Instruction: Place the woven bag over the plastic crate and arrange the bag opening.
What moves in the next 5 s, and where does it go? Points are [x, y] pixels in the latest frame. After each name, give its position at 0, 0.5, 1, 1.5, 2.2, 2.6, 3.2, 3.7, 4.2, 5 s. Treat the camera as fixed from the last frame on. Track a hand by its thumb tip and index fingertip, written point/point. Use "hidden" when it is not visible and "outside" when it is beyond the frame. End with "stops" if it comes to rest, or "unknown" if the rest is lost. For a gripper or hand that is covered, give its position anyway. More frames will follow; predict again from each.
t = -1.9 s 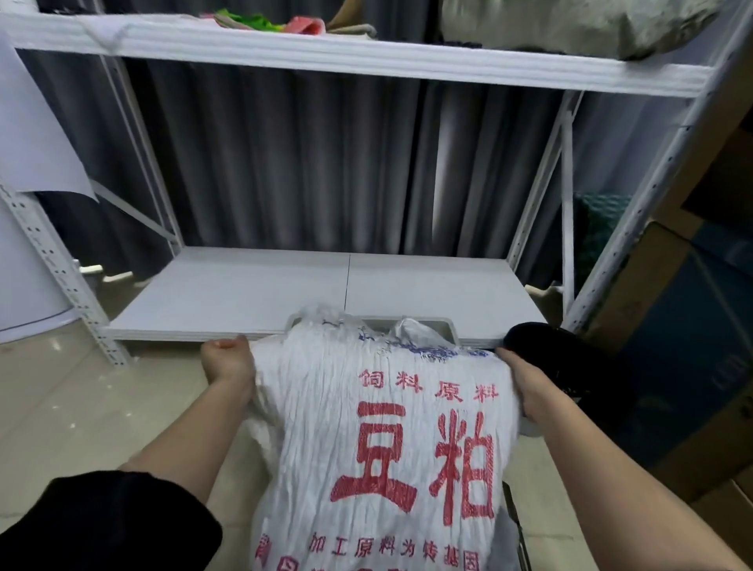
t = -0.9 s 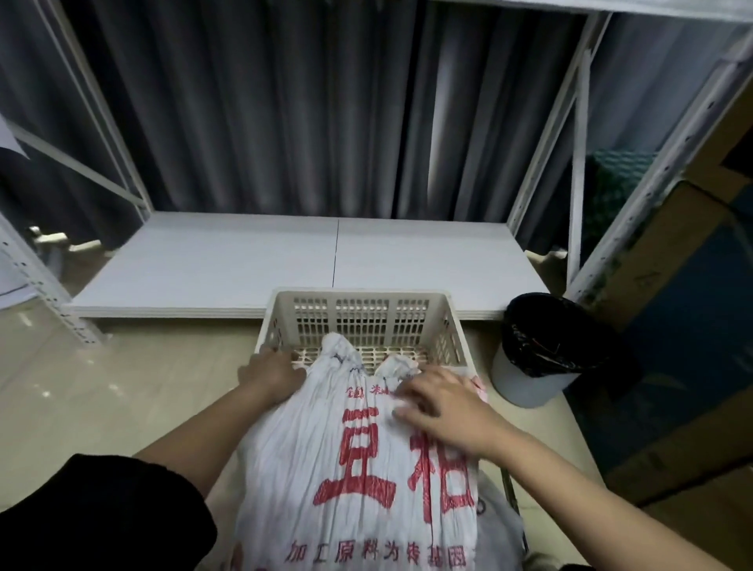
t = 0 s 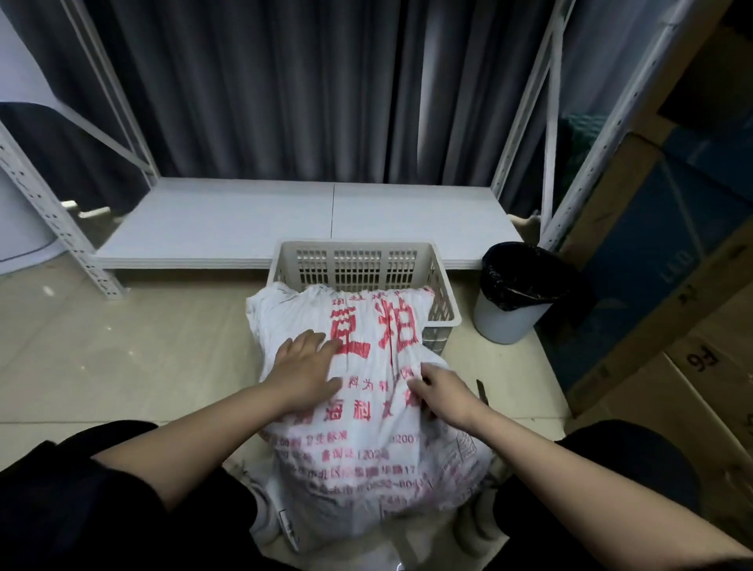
white woven bag with red print: [365, 412] [382, 387] [393, 369] [379, 323] [362, 308] [373, 291] [364, 268] [350, 219] [376, 183] [366, 136]
left hand: [343, 376]/[340, 334] [360, 373]/[334, 318] [365, 289]/[359, 285] [377, 187]/[375, 197] [396, 222]/[380, 188] [309, 290]/[322, 222] [276, 213]/[288, 191] [224, 94]/[224, 83] [238, 82]/[237, 72] [218, 56]/[235, 42]
right hand: [409, 378]/[418, 391] [426, 255]/[413, 255] [429, 241]/[427, 246] [377, 369]/[397, 318] [384, 266]/[395, 275] [388, 201]/[384, 192] [453, 287]/[475, 226] [496, 154]/[496, 146] [546, 88]/[549, 82] [536, 54]/[532, 35]

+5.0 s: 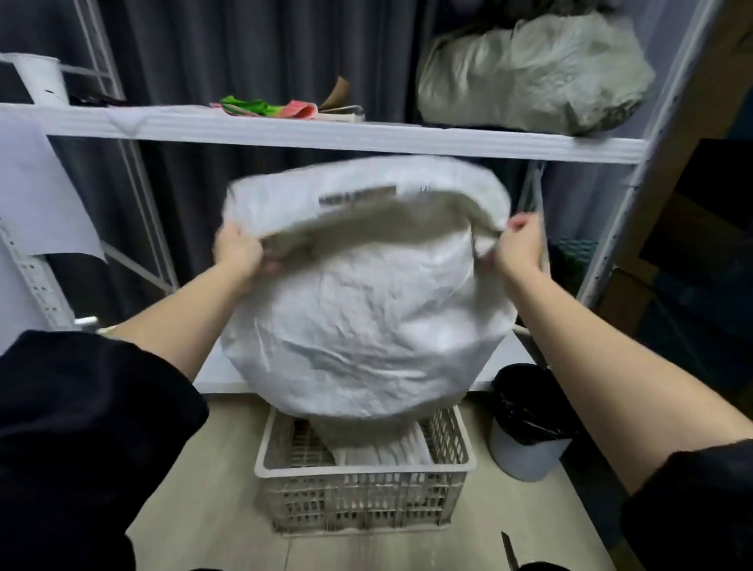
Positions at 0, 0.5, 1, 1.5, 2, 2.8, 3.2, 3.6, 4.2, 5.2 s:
white woven bag with red print: [371, 300] [372, 346] [369, 370] [370, 379] [365, 377] [366, 393] [365, 380] [356, 342] [371, 332] [369, 359]
left hand: [245, 240]/[260, 229] [249, 261]/[253, 252] [299, 285]/[289, 298] [322, 359]/[341, 289] [331, 306]/[335, 294] [310, 380]/[308, 324] [332, 304]/[334, 297] [291, 258]/[294, 243] [293, 257]/[298, 236] [349, 318]/[340, 255]
right hand: [519, 235]/[512, 223] [518, 260]/[510, 268] [459, 370]/[450, 304] [448, 340]/[455, 332] [398, 390]/[428, 329] [427, 333]/[420, 322] [415, 377]/[429, 349] [433, 267]/[423, 254] [443, 271]/[434, 261] [459, 279]/[453, 270]

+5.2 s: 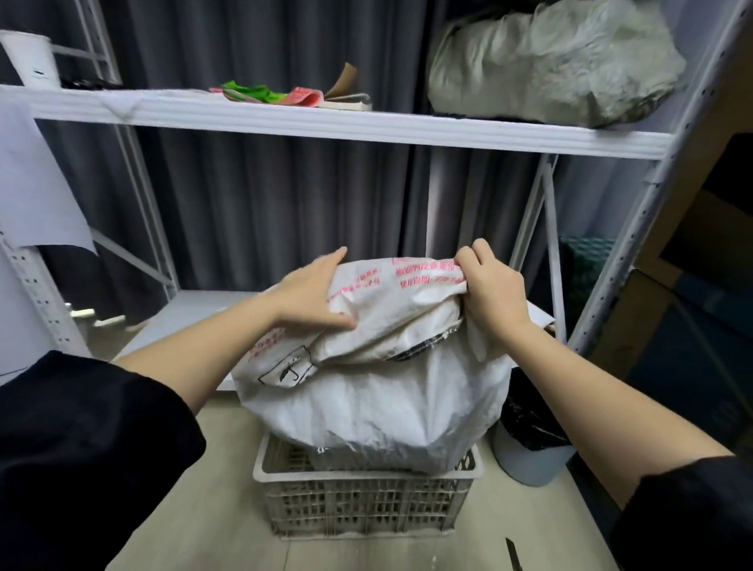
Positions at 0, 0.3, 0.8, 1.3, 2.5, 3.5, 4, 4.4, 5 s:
white woven bag with red print: [376, 365] [386, 374] [382, 387] [393, 397] [379, 348] [402, 333] [383, 350] [403, 379] [410, 401]
left hand: [356, 320]/[347, 252] [352, 310]/[345, 292] [364, 335]/[360, 318] [317, 384]/[322, 327] [281, 278]/[279, 260] [302, 248]/[292, 243] [271, 278]/[267, 255] [301, 367]/[292, 345] [359, 375]/[363, 338]
right hand: [475, 280]/[469, 271] [440, 339]/[445, 312] [438, 374]/[443, 333] [453, 399]/[446, 343] [486, 280]/[484, 263] [509, 243]/[513, 231] [470, 305]/[470, 271] [453, 373]/[449, 285] [466, 406]/[445, 332]

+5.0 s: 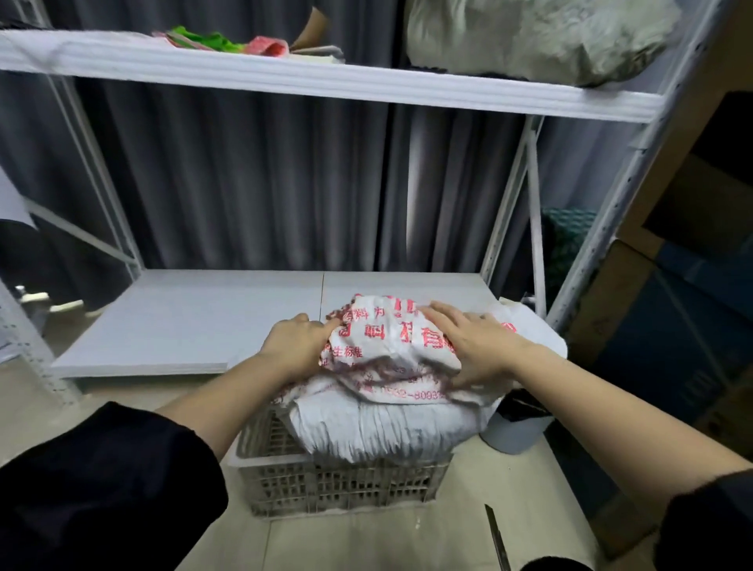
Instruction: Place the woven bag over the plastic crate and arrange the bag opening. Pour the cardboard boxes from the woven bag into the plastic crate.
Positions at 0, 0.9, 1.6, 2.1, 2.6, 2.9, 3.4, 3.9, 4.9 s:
white woven bag with red print: [388, 383] [368, 313] [389, 380] [402, 410] [401, 418] [395, 431] [354, 308] [389, 361] [346, 237]
left hand: [333, 357]/[338, 317] [267, 222]/[264, 195] [291, 316]/[282, 250] [345, 346]/[337, 298] [318, 371]/[347, 348] [322, 386]/[353, 363] [271, 273]/[302, 255] [316, 368]/[334, 332] [217, 213]/[231, 178]
right hand: [447, 385]/[425, 310] [448, 241]/[447, 216] [453, 254]/[446, 253] [434, 309]/[437, 299] [452, 414]/[452, 312] [454, 420]/[467, 365] [420, 274]/[421, 263] [457, 322]/[451, 309] [426, 193]/[429, 167]

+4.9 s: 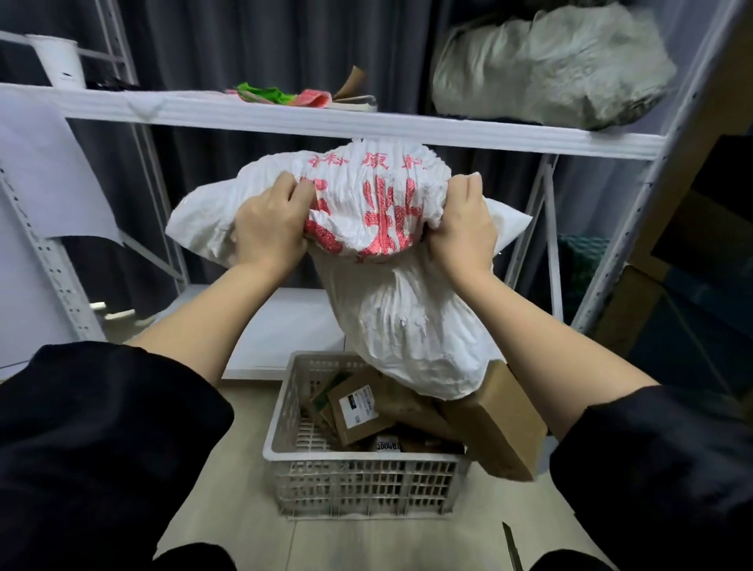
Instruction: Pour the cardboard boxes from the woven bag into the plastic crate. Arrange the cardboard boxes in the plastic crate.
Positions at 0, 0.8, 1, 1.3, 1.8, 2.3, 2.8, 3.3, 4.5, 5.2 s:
white woven bag with red print: [382, 253] [378, 233] [384, 236] [417, 264] [328, 237] [248, 356] [210, 435] [169, 521] [206, 494] [206, 494]
large taped cardboard box: [497, 421] [497, 421] [497, 421] [497, 421] [497, 421] [497, 421] [420, 417] [415, 414] [422, 403] [302, 380]
cardboard box with black-and-white label and printed grid: [371, 404] [371, 404] [371, 404] [371, 404] [371, 404] [371, 404] [371, 404] [371, 404] [371, 404] [385, 390]
left hand: [284, 233]/[297, 206] [291, 195]/[297, 170] [306, 202]/[304, 161] [375, 245]/[363, 138] [288, 205]/[295, 146] [231, 310]/[206, 296] [178, 437]/[149, 429] [158, 522]/[120, 528] [403, 395]/[357, 379] [320, 394]/[256, 390]
right hand: [448, 220]/[450, 199] [454, 212]/[469, 193] [462, 197]/[478, 176] [489, 212]/[502, 185] [410, 204]/[414, 126] [398, 335]/[420, 298] [405, 373]/[422, 348] [418, 367]/[429, 354] [461, 390]/[474, 389] [404, 382]/[419, 366]

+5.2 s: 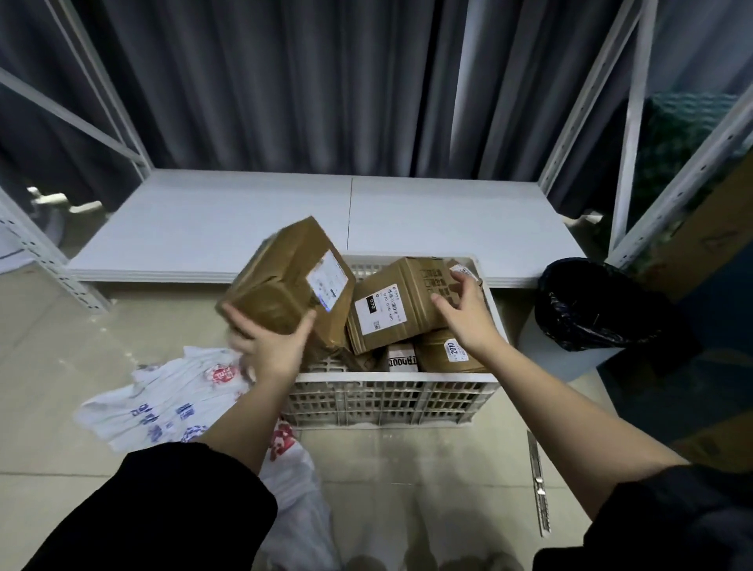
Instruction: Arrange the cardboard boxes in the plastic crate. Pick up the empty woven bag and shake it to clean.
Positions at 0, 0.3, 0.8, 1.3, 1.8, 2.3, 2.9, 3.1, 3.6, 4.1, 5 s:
white woven bag with red print: [194, 412] [194, 412] [194, 412] [194, 412] [194, 412] [194, 412] [194, 412] [194, 412] [194, 412] [224, 440] [198, 439]
large taped cardboard box: [292, 288] [308, 283] [324, 308] stops
cardboard box with black-and-white label and printed grid: [402, 304] [407, 301] [415, 278] stops
small cardboard box with blue-edged label: hidden hidden hidden outside outside [613, 428] [446, 334] [448, 318] [448, 327] [438, 328] [438, 328]
left hand: [314, 309]/[226, 304] [313, 339]/[271, 342] [524, 390]/[524, 397] [645, 503]/[638, 513] [643, 553]/[624, 554] [617, 428]/[580, 400] [432, 313]/[437, 280] [422, 335]/[428, 294] [399, 319]/[402, 314] [254, 416]/[213, 404] [186, 394]/[195, 381]
right hand: [430, 293]/[449, 271] [448, 308]/[462, 286] [649, 410]/[646, 415] outside [662, 541]/outside [657, 414]/[675, 437] [473, 344]/[457, 364] [459, 345]/[452, 348] [460, 365]/[462, 373] [330, 420]/[331, 428] [262, 435]/[283, 436]

